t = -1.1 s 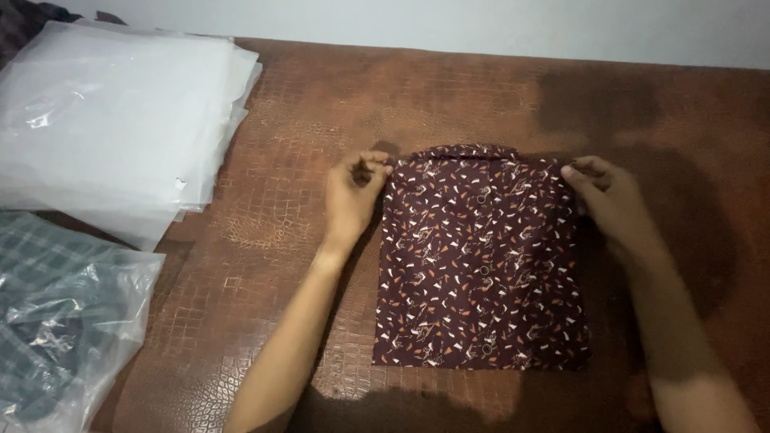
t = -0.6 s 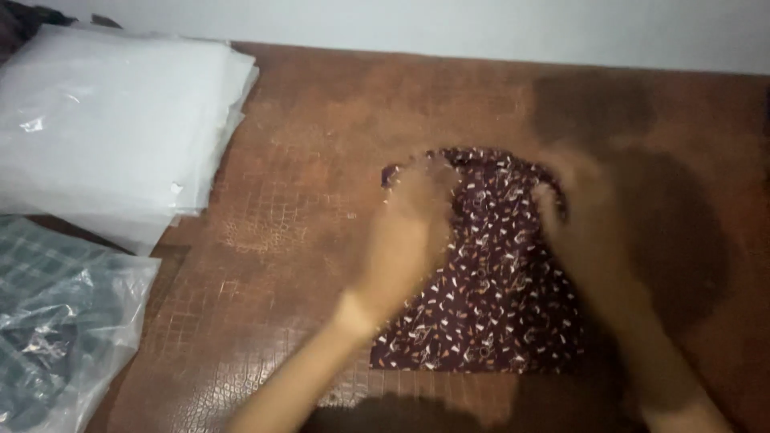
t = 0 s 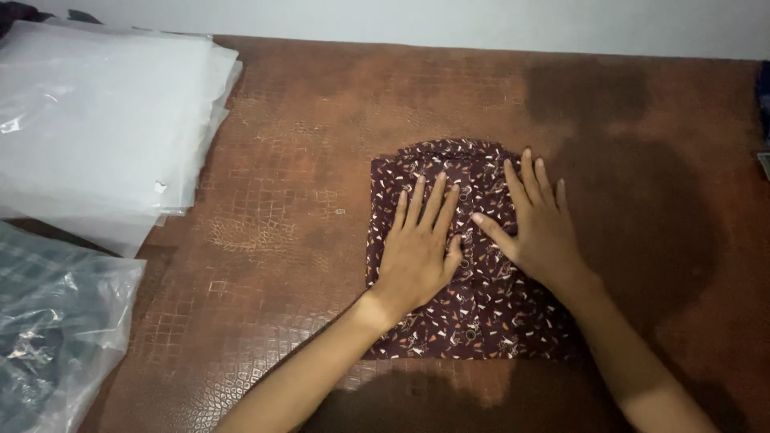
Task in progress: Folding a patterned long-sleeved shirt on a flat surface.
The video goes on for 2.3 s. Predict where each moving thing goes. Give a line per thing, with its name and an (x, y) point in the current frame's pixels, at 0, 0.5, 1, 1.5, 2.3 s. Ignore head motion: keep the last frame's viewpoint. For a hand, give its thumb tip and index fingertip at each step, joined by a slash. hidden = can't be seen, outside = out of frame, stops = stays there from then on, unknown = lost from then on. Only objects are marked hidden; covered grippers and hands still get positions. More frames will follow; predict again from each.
left hand: (458, 241)/(456, 190) (382, 198)/(371, 185) (386, 196)/(384, 190) (380, 193)/(381, 185) (385, 196)/(382, 191)
right hand: (473, 217)/(506, 162) (545, 207)/(549, 213) (545, 199)/(554, 194) (549, 197)/(552, 195) (548, 187)/(551, 181)

